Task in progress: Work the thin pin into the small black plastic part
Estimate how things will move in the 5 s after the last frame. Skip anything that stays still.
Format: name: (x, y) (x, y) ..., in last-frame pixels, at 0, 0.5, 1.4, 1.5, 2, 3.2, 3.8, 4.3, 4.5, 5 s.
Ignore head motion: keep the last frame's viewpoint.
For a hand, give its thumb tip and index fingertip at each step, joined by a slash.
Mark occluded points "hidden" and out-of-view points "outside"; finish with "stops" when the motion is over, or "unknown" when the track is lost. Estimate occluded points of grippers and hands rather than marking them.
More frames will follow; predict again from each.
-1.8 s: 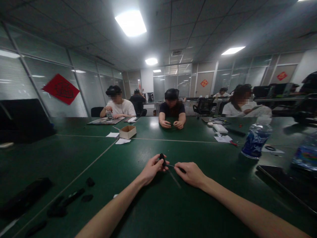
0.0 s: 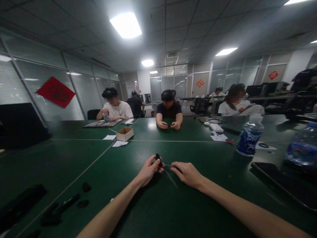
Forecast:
left hand: (161, 159)/(161, 159) (160, 158)/(161, 159) (160, 161)/(159, 158) (161, 162)/(159, 158) (161, 161)/(160, 157) (161, 161)/(162, 156) (162, 163)/(163, 158) (162, 162)/(164, 160) (165, 164)/(166, 163) (161, 160)/(161, 156)
right hand: (172, 169)/(170, 168) (173, 165)/(171, 166) (173, 167)/(171, 167) (173, 167)/(171, 168) (173, 169)/(172, 169) (174, 167)/(172, 169) (173, 168)/(172, 171) (173, 168)/(172, 169) (175, 163)/(173, 165) (174, 167)/(172, 169)

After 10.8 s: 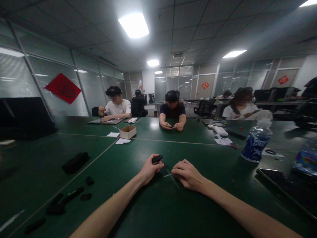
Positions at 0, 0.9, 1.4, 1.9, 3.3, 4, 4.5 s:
thin metal pin tool with black handle: (172, 174) (174, 166) (174, 167) (173, 169) (173, 168) (174, 169) (174, 164)
right hand: (177, 174)/(172, 174) (176, 170)/(172, 168) (176, 171)/(171, 169) (176, 171)/(170, 171) (176, 171)/(171, 170) (176, 172)/(171, 171) (176, 168)/(171, 165)

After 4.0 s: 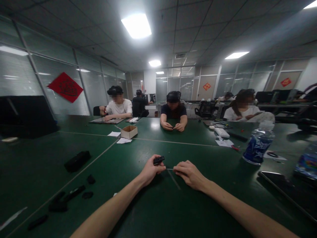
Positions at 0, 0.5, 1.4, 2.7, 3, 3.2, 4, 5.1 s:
left hand: (166, 168)/(162, 159) (166, 163)/(163, 160) (166, 163)/(165, 160) (167, 163)/(167, 165) (168, 163)/(167, 166) (168, 162)/(167, 165) (167, 164)/(165, 163) (165, 162)/(165, 166)
right hand: (178, 172)/(173, 172) (177, 169)/(172, 166) (177, 169)/(172, 165) (177, 170)/(174, 171) (177, 169)/(174, 171) (177, 170)/(174, 170) (176, 169)/(174, 172) (175, 170)/(174, 174)

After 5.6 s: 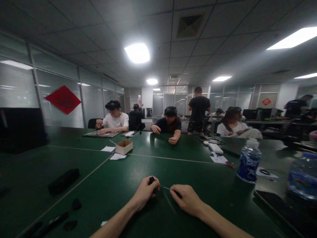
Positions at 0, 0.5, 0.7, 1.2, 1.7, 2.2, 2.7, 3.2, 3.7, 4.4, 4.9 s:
small black plastic part: (153, 184) (153, 184) (153, 182) (157, 183) (158, 182) (161, 180) (161, 179) (158, 179) stops
left hand: (160, 181)/(159, 186) (160, 182)/(160, 185) (161, 180)/(159, 183) (159, 186)/(160, 178) (162, 184)/(162, 180) (164, 185)/(166, 182) (165, 182)/(165, 183) (161, 180)/(162, 177) (162, 182)/(164, 178) (162, 184)/(165, 184) (162, 183)/(164, 182)
right hand: (171, 191)/(170, 196) (171, 191)/(170, 196) (171, 192)/(170, 196) (171, 192)/(170, 196) (172, 190)/(171, 192) (174, 191)/(173, 192) (175, 189)/(174, 191) (174, 186)/(173, 191) (172, 190)/(173, 194) (173, 191)/(174, 195) (174, 186)/(174, 191)

